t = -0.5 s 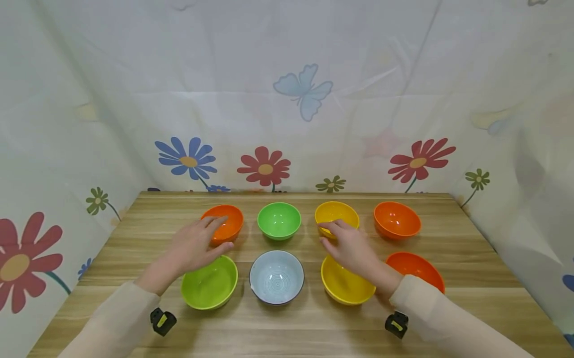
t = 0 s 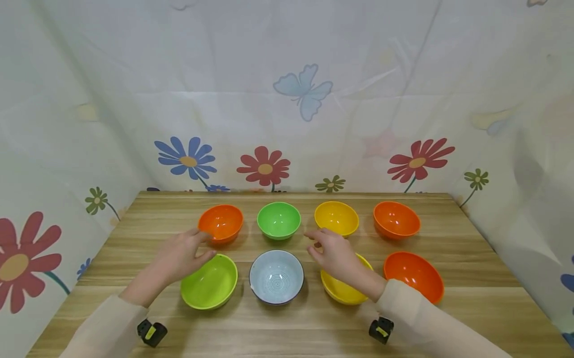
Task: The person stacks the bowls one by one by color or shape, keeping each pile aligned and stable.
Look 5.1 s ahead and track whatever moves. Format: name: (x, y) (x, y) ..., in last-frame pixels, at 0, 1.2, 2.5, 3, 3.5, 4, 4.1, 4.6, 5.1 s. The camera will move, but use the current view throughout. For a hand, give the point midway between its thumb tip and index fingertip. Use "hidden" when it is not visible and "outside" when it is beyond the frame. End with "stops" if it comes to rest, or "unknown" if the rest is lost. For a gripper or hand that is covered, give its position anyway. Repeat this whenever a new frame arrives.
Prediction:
large lime green bowl: (209, 282) (209, 282) (209, 282) (208, 279) (211, 269) (219, 259) (222, 257) (237, 253) (261, 257)
left hand: (221, 244) (215, 256) (212, 254) (210, 251) (210, 242) (220, 233) (222, 231) (237, 227) (257, 230)
right hand: (310, 241) (301, 255) stops

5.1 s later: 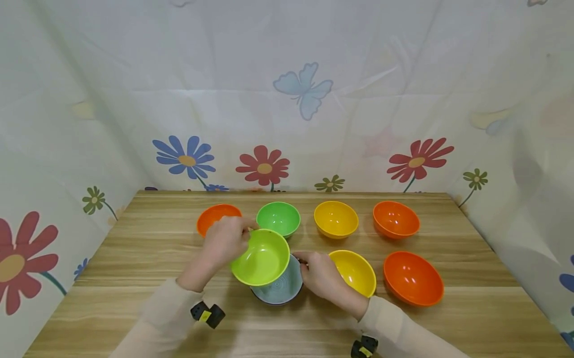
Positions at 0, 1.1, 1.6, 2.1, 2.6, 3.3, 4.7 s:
large lime green bowl: (260, 258) (274, 271) stops
left hand: (256, 230) (270, 244) (270, 245) (271, 246) (272, 247) (274, 246) (260, 256)

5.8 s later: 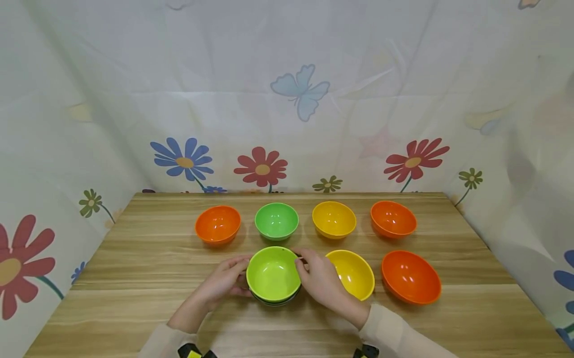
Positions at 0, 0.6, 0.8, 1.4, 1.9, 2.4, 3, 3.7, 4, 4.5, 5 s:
right hand: (298, 252) (300, 251) (304, 252) (322, 255) (338, 253) (347, 253) (354, 252) (359, 252) stops

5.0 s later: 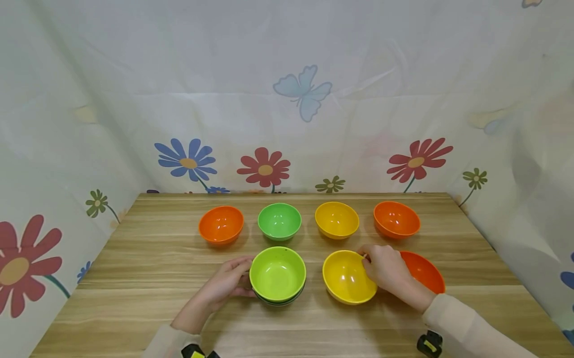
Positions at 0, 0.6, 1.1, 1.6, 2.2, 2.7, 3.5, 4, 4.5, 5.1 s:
large yellow bowl: (350, 277) (348, 274) (344, 266) (338, 258) (323, 249) (308, 249) (288, 257) (284, 263) (280, 267) (278, 269)
right hand: (362, 255) (361, 250) (355, 241) (349, 234) (334, 224) (321, 224) (301, 231) (296, 235) (292, 239) (292, 243)

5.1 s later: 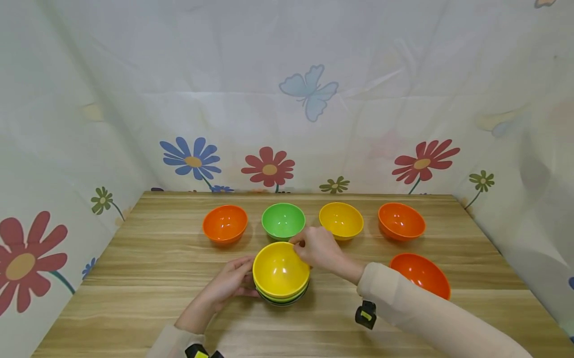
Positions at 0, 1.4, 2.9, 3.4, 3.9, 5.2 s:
right hand: (296, 243) (296, 244) (342, 268) (366, 267) (397, 259) (429, 259)

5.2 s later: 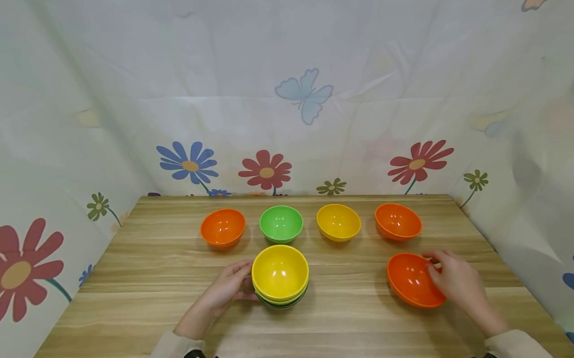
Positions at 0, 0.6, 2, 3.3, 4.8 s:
large orange bowl: (417, 280) (417, 280) (410, 276) (364, 263) (328, 248)
right hand: (425, 258) (429, 261) (421, 255) (374, 238) (338, 222)

